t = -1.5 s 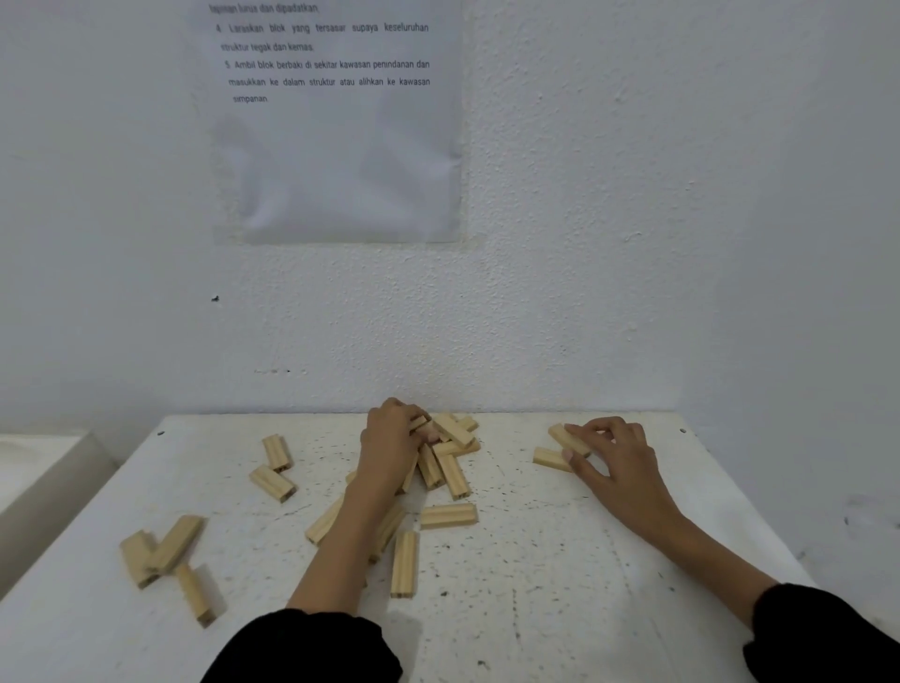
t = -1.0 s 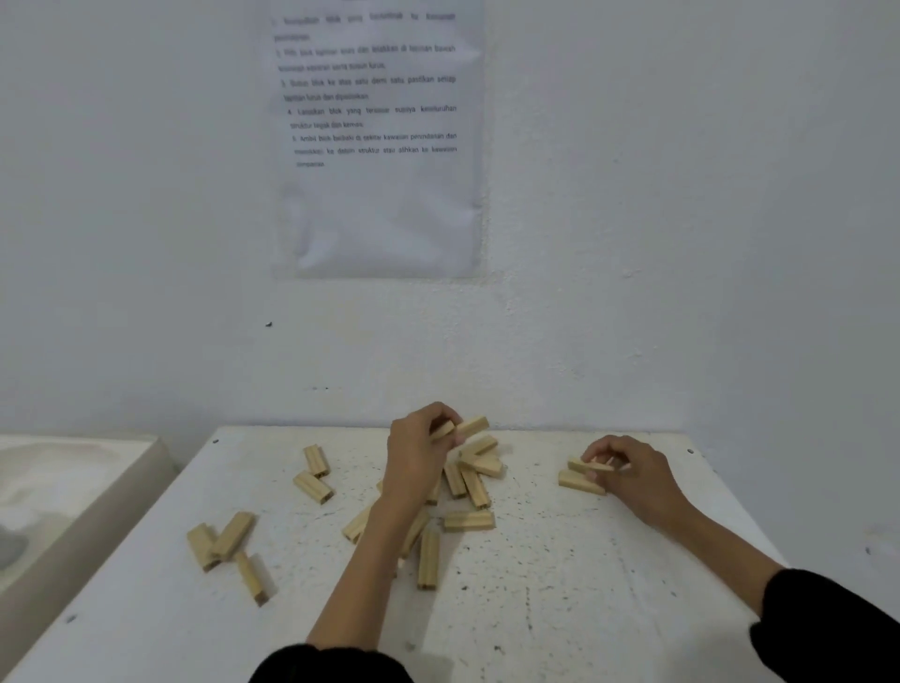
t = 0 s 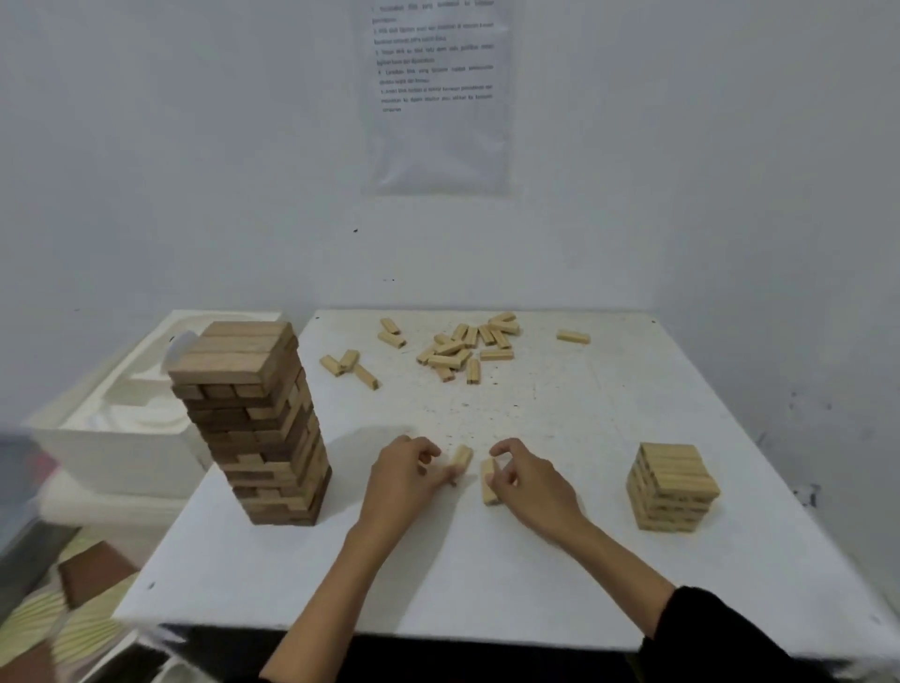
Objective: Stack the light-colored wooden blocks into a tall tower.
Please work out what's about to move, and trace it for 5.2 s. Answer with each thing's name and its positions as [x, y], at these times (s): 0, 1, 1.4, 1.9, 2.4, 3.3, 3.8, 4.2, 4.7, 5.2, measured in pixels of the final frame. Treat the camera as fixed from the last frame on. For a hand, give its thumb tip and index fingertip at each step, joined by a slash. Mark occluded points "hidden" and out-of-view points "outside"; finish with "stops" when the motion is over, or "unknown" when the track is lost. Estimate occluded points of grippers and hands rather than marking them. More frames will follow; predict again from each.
light wooden block: [489, 482] [484, 482] [479, 482] [475, 483] [475, 484] [697, 446] [694, 460] stops
light wooden block: [460, 460] [459, 477] [462, 482] [459, 483] [459, 483] [678, 444] [677, 459] stops
light wooden block: [466, 400] [444, 478] [447, 482] [446, 482] [445, 483] [659, 442] [659, 456] stops
left hand: [462, 461]/[440, 448] [458, 507]/[458, 442] [460, 506]/[460, 459] [460, 508]/[461, 457] [460, 512]/[460, 466] [688, 470]/[670, 420] [690, 486]/[668, 434] [702, 488]/[675, 424] [537, 344]/[535, 338] [459, 356]/[453, 346]
right hand: [490, 471]/[488, 451] [470, 515]/[478, 438] [474, 509]/[472, 450] [460, 507]/[459, 453] [458, 509]/[461, 459] [687, 472]/[671, 422] [689, 487]/[671, 438] [691, 481]/[671, 425] [614, 358]/[601, 341] [572, 354]/[565, 333]

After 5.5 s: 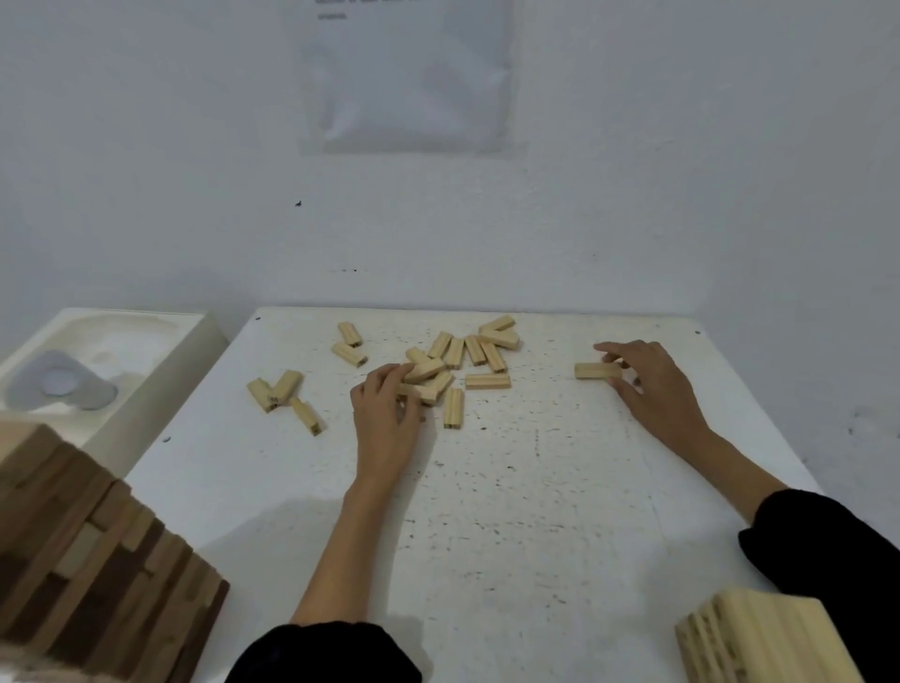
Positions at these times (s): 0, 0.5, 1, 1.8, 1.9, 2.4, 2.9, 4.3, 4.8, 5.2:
light wooden block: [596, 370] [593, 383] [593, 382] [622, 444] [595, 505] [487, 676] outside outside outside outside
light wooden block: [413, 391] [409, 388] [429, 384] [473, 456] [459, 515] [391, 667] [403, 648] outside outside [409, 659]
light wooden block: [426, 370] [426, 370] [428, 370] [472, 438] [462, 503] [416, 679] [378, 612] [389, 666] [394, 658] [404, 633]
left hand: [411, 389]/[413, 368] [416, 392]/[405, 387] [435, 386]/[424, 381] [479, 464]/[469, 451] [468, 523]/[456, 510] [420, 661]/[407, 663] [368, 613]/[364, 566] outside/[369, 595] outside/[374, 585] outside/[404, 596]
right hand: [612, 380]/[596, 350] [613, 391]/[594, 376] [613, 389]/[596, 375] [628, 453]/[603, 429] [590, 522]/[563, 469] outside/[482, 602] outside/[443, 627] outside/[451, 590] outside/[451, 582] outside/[410, 591]

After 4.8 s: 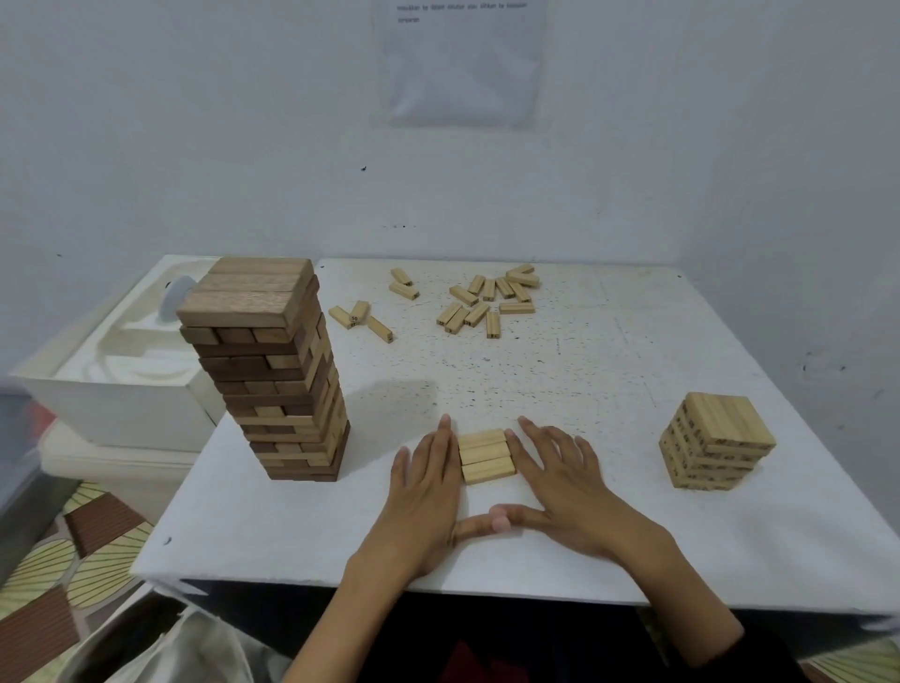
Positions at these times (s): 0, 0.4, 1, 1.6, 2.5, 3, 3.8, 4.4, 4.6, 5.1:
light wooden block: [488, 470] [488, 469] [618, 407] [743, 419] [742, 429] stops
light wooden block: [485, 455] [485, 455] [611, 390] [734, 403] [733, 412] stops
light wooden block: [482, 439] [481, 441] [602, 372] [723, 388] [724, 396] stops
light wooden block: [492, 324] [492, 324] [492, 324] [492, 324] [492, 324] [492, 324] [492, 324] [501, 325] [497, 321] [496, 354]
light wooden block: [477, 313] [477, 313] [477, 313] [477, 313] [477, 313] [477, 313] [477, 313] [477, 313] [477, 313] [485, 349]
light wooden block: [457, 320] [457, 320] [457, 320] [457, 320] [457, 320] [457, 320] [457, 320] [457, 320] [457, 320] [463, 351]
left hand: [515, 524]/[456, 417] [486, 486]/[476, 426] [610, 426]/[595, 363] [749, 438]/[719, 382] [707, 369]/[785, 385] [708, 377]/[769, 380] [487, 303]/[487, 287] [412, 334]/[386, 310] [411, 333]/[377, 314] [409, 330]/[395, 309]
right hand: [508, 515]/[506, 420] [487, 484]/[479, 424] [630, 430]/[604, 365] [745, 436]/[731, 380] [831, 383]/[739, 364] [835, 383]/[738, 358] [574, 297]/[572, 271] [491, 321]/[502, 307] [493, 327]/[488, 293] [490, 360]/[484, 343]

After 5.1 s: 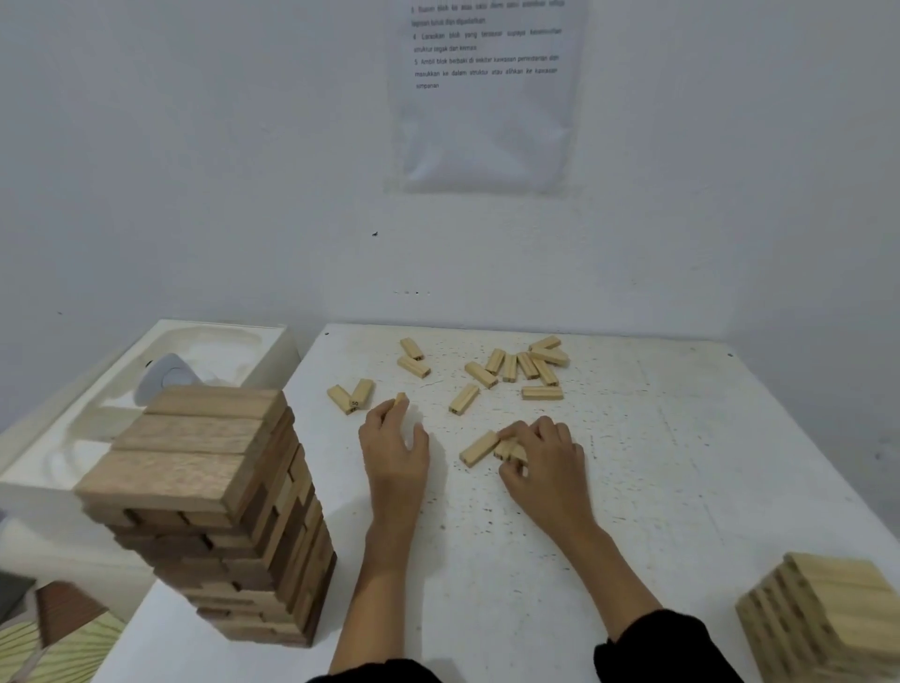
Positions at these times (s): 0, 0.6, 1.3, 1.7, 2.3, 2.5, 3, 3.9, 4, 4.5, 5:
light wooden block: [397, 430] [427, 456] [498, 582] [504, 592] [512, 586] [510, 590] [626, 570] [817, 570] [820, 572] [820, 582] [820, 582]
light wooden block: [519, 453] [534, 494] [573, 601] [562, 598] [551, 584] [550, 590] [682, 574] [872, 580] [875, 582] [884, 586] [884, 586]
light wooden block: [505, 446] [516, 480] [535, 594] [532, 588] [531, 585] [530, 589] [652, 572] [840, 573] [843, 575] [852, 587] [852, 587]
left hand: [416, 423]/[401, 396] [441, 443]/[452, 420] [509, 587]/[498, 528] [512, 626]/[520, 529] [538, 627]/[528, 547] [533, 630]/[528, 551] [666, 636]/[651, 527] outside/[833, 531] outside/[833, 531] outside/[847, 526] [704, 483]/[684, 449]
right hand: [512, 462]/[504, 439] [494, 495]/[510, 449] [524, 638]/[532, 522] [556, 629]/[557, 558] [539, 625]/[525, 544] [535, 630]/[524, 556] [669, 644]/[648, 536] [880, 636]/[831, 544] outside/[833, 544] outside/[853, 535] [741, 500]/[730, 438]

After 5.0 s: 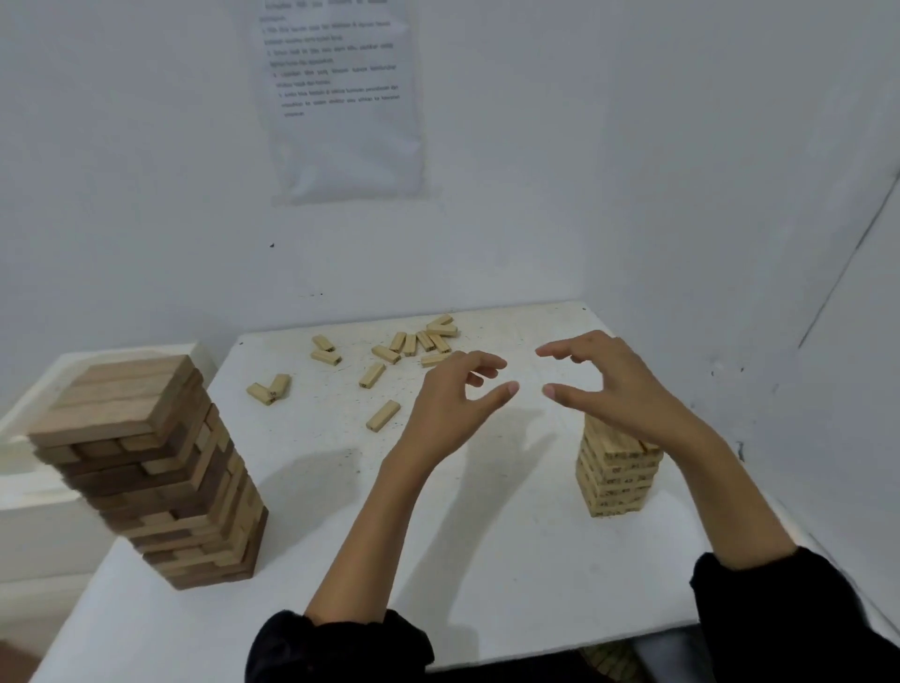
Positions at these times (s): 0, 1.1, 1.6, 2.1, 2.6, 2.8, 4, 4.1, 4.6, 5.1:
light wooden block: [382, 415] [361, 394] [357, 394] [357, 395] [370, 410] [388, 434] [432, 483] [432, 480] [445, 475] [441, 485]
light wooden block: [435, 359] [428, 353] [432, 367] [436, 383] [440, 402] [454, 445] [452, 487] [447, 493] [453, 486] [436, 499]
light wooden block: [440, 342] hidden hidden [448, 333] [479, 401] [492, 440] [469, 480] [465, 485] [467, 491] [447, 516]
left hand: [517, 379]/[508, 362] [369, 388]/[365, 376] [365, 386]/[361, 375] [366, 385]/[363, 376] [378, 401]/[374, 391] [394, 426]/[393, 418] [451, 501]/[435, 459] [451, 484]/[427, 445] [482, 496]/[438, 425] [453, 569]/[408, 453]
right hand: [540, 385]/[531, 347] [422, 357]/[430, 341] [436, 340]/[426, 320] [425, 345]/[441, 343] [442, 414]/[455, 404] [453, 459]/[466, 448] [467, 499]/[461, 450] [482, 503]/[463, 453] [541, 500]/[505, 453] [456, 560]/[478, 462]

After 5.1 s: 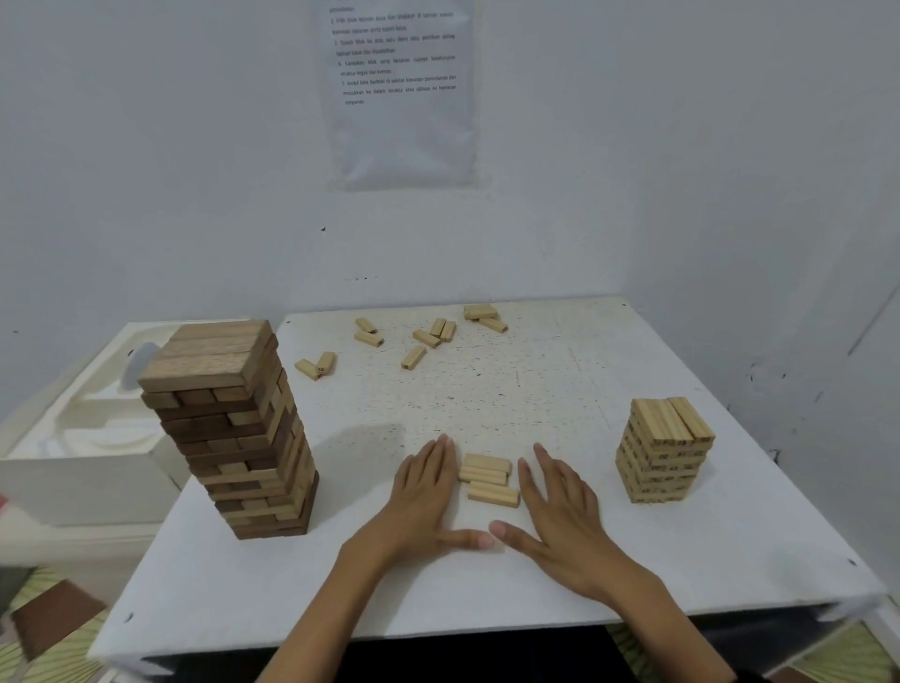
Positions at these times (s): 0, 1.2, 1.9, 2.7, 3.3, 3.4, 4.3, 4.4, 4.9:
light wooden block: [488, 463] [492, 457] [672, 394] [668, 399] [668, 399] [668, 399] hidden hidden hidden
light wooden block: [482, 476] [493, 472] [679, 407] [678, 414] [678, 414] [678, 414] hidden hidden hidden
light wooden block: [492, 493] [495, 487] [686, 420] [689, 430] [689, 430] [689, 430] hidden hidden hidden
left hand: [501, 540]/[453, 432] [486, 499]/[482, 451] [678, 436]/[649, 391] [681, 412]/[644, 365] [481, 343]/[481, 336] [459, 347]/[459, 339] [418, 362]/[407, 351] stops
right hand: [509, 529]/[522, 445] [502, 502]/[494, 445] [696, 440]/[675, 388] [680, 405]/[659, 361] [514, 354]/[513, 330] [494, 361]/[498, 337] [488, 325]/[499, 321] [486, 322]/[494, 314] [488, 326]/[501, 306]

